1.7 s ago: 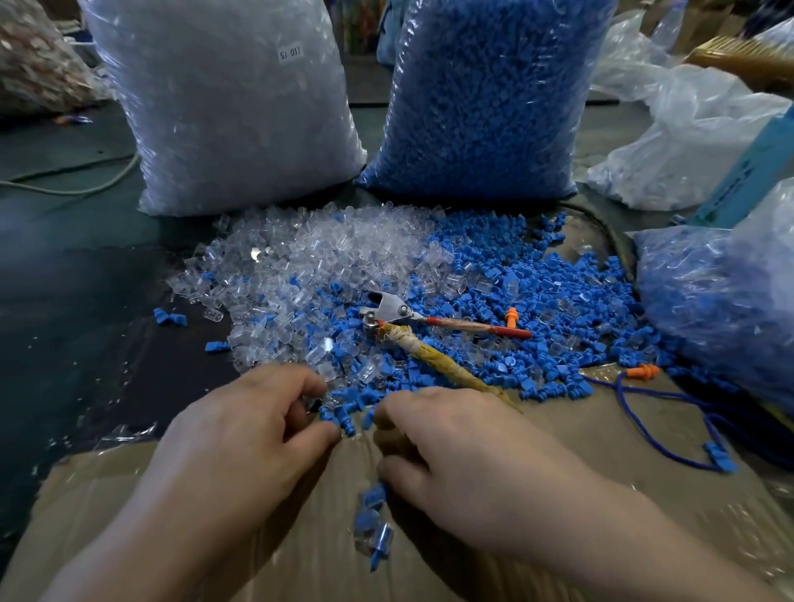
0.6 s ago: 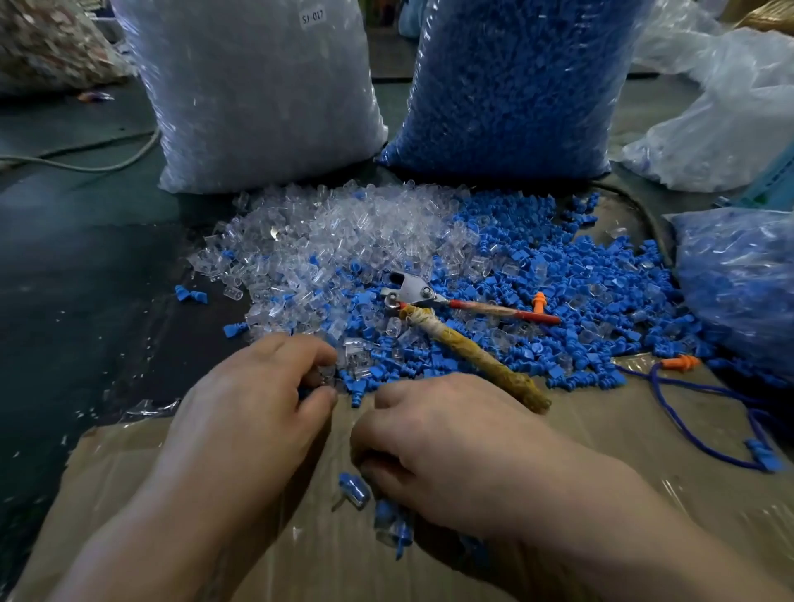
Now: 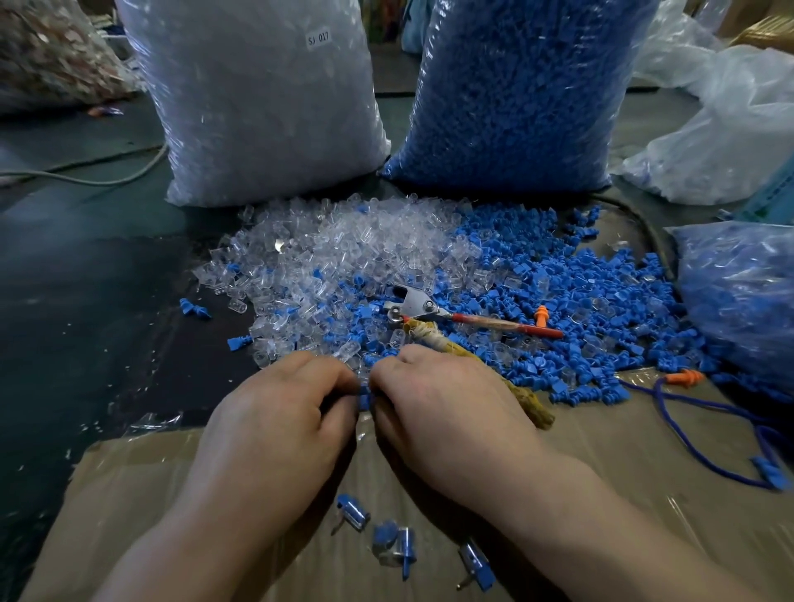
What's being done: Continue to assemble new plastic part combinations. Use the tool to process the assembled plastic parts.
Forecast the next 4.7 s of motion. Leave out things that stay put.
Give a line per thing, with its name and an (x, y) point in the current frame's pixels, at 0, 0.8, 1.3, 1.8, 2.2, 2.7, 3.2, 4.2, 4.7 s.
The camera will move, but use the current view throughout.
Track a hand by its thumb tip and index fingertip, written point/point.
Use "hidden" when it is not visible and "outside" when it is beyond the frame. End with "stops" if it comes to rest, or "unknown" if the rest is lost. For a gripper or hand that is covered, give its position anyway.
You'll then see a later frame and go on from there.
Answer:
pliers with red and yellow taped handles: (452, 333) (452, 333) (452, 333) (452, 333) (452, 333) (449, 328) (476, 254) (436, 372) (440, 343)
small blue and clear plastic assembly: hidden (361, 370) (367, 373) (370, 375) (370, 385) (364, 376) (362, 369) (353, 361) (377, 392)
left hand: (354, 395)/(361, 389) (356, 367)/(355, 357) (361, 377)/(362, 368) (364, 375)/(366, 371) (367, 391)/(367, 369) (359, 384)/(359, 367) (358, 379)/(355, 364) (354, 375)/(355, 359) (369, 395)/(378, 378)
right hand: (367, 389)/(378, 395) (377, 379)/(376, 361) (372, 372)/(365, 369) (381, 358)/(377, 360) (379, 387)/(357, 367) (440, 369)/(463, 299) (468, 306)/(470, 268) (439, 408)/(422, 354) (423, 375)/(447, 320)

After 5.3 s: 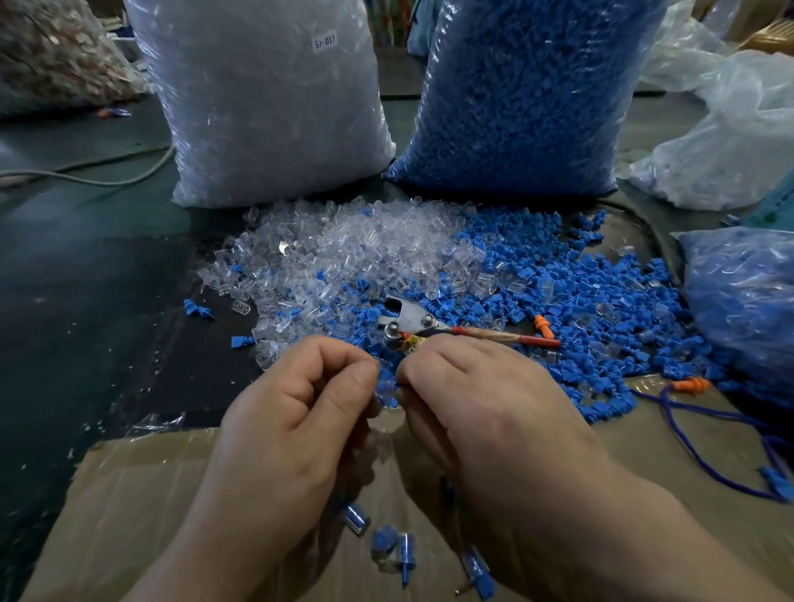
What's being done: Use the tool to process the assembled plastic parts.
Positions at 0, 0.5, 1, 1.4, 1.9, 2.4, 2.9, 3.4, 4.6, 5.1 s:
pliers with red and yellow taped handles: (444, 334) (444, 334) (444, 334) (444, 334) (444, 334) (444, 334) (444, 334) (444, 334) (448, 339) (456, 299)
small blue and clear plastic assembly: (387, 389) (398, 452) (394, 513) stops
small blue and clear plastic assembly: hidden hidden hidden hidden hidden (342, 373) (362, 361) (379, 375) (369, 381) (351, 363)
left hand: (365, 370)/(376, 371) (394, 454)/(388, 441) (356, 387)/(327, 363) (366, 405)/(361, 366) (365, 392)/(352, 396) (333, 374)/(343, 361) (349, 367)/(356, 352) (375, 374)/(383, 362) (361, 386)/(361, 367) (346, 371)/(352, 357)
right hand: (402, 391)/(405, 397) (402, 417)/(442, 459) (365, 427)/(393, 379) (358, 401)/(381, 385) (390, 379)/(398, 380) (395, 373)/(397, 357) (401, 371)/(384, 349) (397, 378)/(376, 369) (442, 379)/(466, 297) (473, 347)/(470, 286)

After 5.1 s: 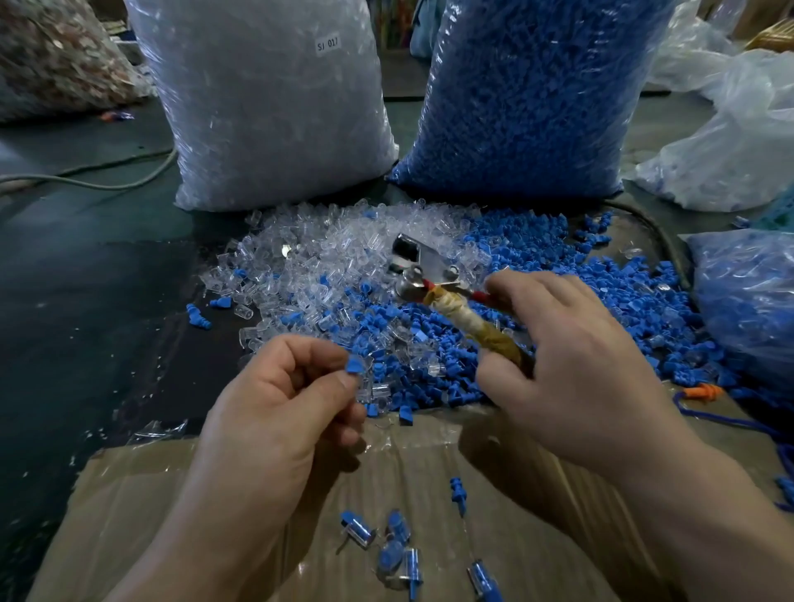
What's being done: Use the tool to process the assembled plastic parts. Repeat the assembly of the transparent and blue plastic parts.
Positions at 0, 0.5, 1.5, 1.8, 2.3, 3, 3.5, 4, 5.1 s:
pliers with red and yellow taped handles: (462, 304) (430, 372) (457, 340) (470, 337) stops
small blue and clear plastic assembly: (355, 369) (347, 368) (374, 392) (396, 396) (397, 404) (390, 475) (385, 524) stops
left hand: (350, 377)/(355, 364) (345, 373)/(355, 355) (365, 391)/(371, 375) (390, 400)/(394, 376) (390, 389)/(383, 411) (416, 510)/(398, 486) (389, 426)/(394, 393) (387, 412)/(386, 405) (359, 372)/(369, 365)
right hand: (480, 353)/(476, 290) (456, 410)/(439, 335) (450, 369)/(465, 312) (397, 397)/(416, 401) (392, 408)/(427, 442) (394, 455)/(439, 437) (388, 406)/(399, 416) (403, 391)/(411, 385) (401, 373)/(398, 373)

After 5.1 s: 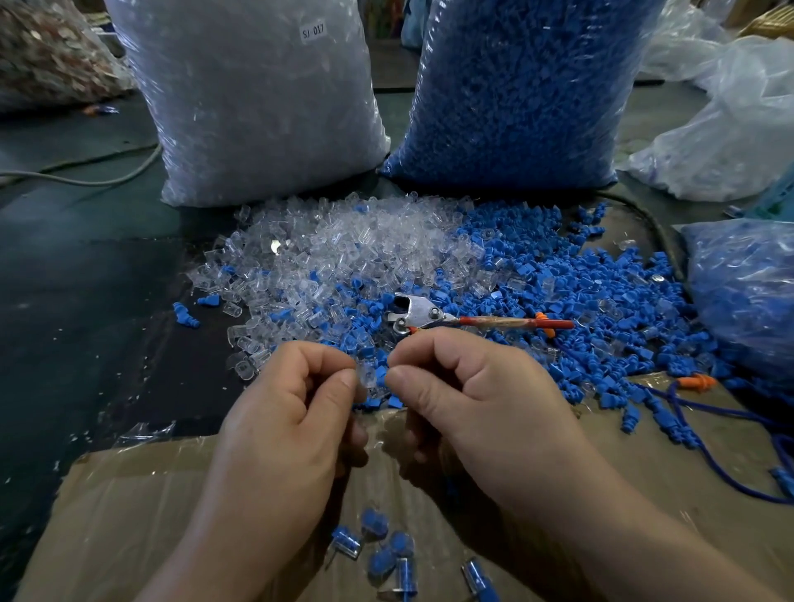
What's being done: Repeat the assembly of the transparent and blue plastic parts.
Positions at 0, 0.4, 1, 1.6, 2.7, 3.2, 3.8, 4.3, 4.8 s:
pliers with red and yellow taped handles: (455, 325) (455, 325) (455, 325) (448, 339) (423, 368) (425, 370) (440, 366) (436, 331) (447, 338)
small blue and clear plastic assembly: (365, 375) (378, 382) (372, 395) (358, 377) (338, 358) (339, 353) (335, 360) (382, 386) (387, 399)
left hand: (348, 370)/(358, 363) (382, 393)/(367, 358) (386, 409)/(372, 382) (354, 386)/(354, 377) (341, 373)/(341, 353) (339, 372)/(336, 352) (321, 365)/(324, 355) (379, 392)/(374, 365) (393, 378)/(371, 423)
right hand: (389, 371)/(386, 371) (392, 383)/(381, 374) (388, 397)/(371, 380) (429, 374)/(447, 305) (456, 404)/(417, 333) (441, 407)/(415, 351) (448, 396)/(439, 339) (394, 389)/(409, 381) (390, 406)/(420, 433)

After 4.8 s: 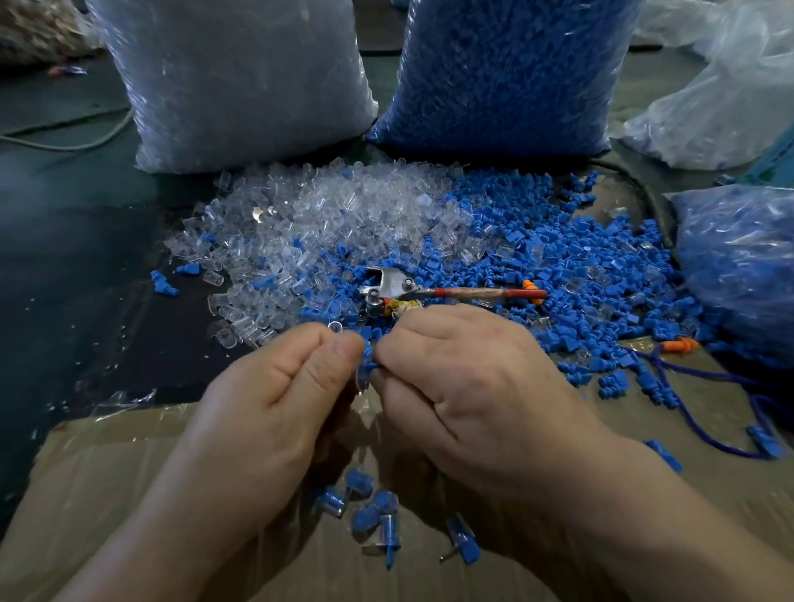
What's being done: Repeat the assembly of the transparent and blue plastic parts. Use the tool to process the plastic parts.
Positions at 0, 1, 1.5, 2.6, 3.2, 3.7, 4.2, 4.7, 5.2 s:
pliers with red and yellow taped handles: (422, 300) (422, 300) (422, 300) (422, 300) (422, 300) (418, 305) (424, 266) (390, 326) (401, 329)
small blue and clear plastic assembly: (367, 361) (364, 426) (362, 465) stops
small blue and clear plastic assembly: hidden hidden hidden (365, 345) (361, 360) (346, 352) (327, 331) (302, 323) (311, 321)
left hand: (369, 335)/(350, 385) (397, 454)/(377, 443) (336, 367)/(325, 348) (365, 368)/(365, 337) (370, 372)/(362, 348) (342, 359)/(335, 336) (324, 344)/(317, 326) (295, 335)/(297, 314) (324, 334)/(309, 312)
right hand: (368, 366)/(399, 393) (395, 424)/(406, 417) (381, 354)/(400, 366) (368, 352)/(364, 343) (373, 360)/(351, 340) (421, 340)/(442, 266) (442, 312)/(439, 253) (423, 369)/(400, 291) (417, 371)/(397, 310)

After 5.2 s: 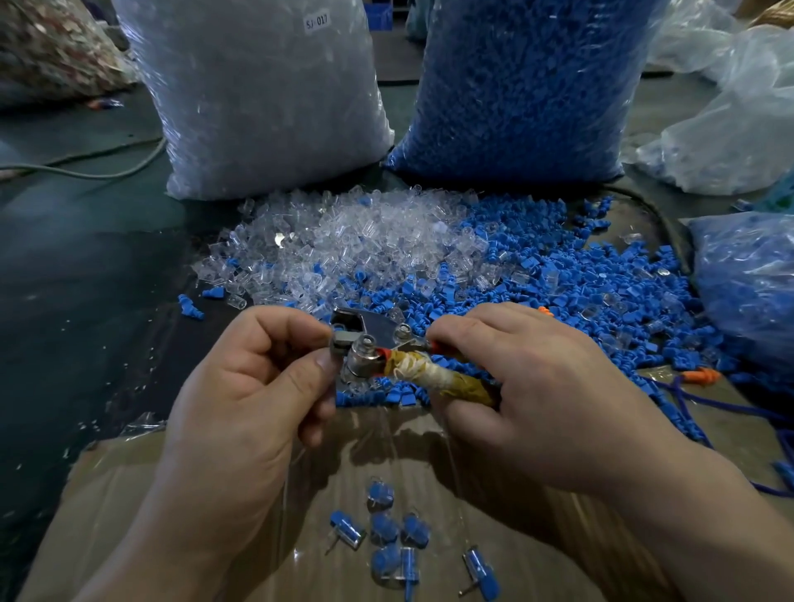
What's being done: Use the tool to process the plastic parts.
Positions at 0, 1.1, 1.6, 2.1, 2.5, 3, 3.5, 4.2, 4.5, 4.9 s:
pliers with red and yellow taped handles: (422, 360) (443, 329) stops
small blue and clear plastic assembly: (335, 350) (391, 377) (404, 393) (386, 450) (374, 488) stops
left hand: (348, 364)/(334, 343) (395, 383)/(390, 367) (401, 403)/(400, 393) (391, 476)/(379, 456) (375, 394)/(343, 338) (361, 390)/(360, 380) (340, 357)/(344, 343) (375, 388)/(371, 362) (379, 390)/(381, 376) (373, 404)/(384, 379)
right hand: (436, 401)/(416, 339) (393, 381)/(407, 394) (400, 398)/(421, 451) (398, 410)/(425, 378) (387, 389)/(399, 381) (405, 385)/(415, 386) (418, 386)/(424, 381) (390, 393)/(382, 375) (389, 388)/(378, 380) (382, 389)/(371, 382)

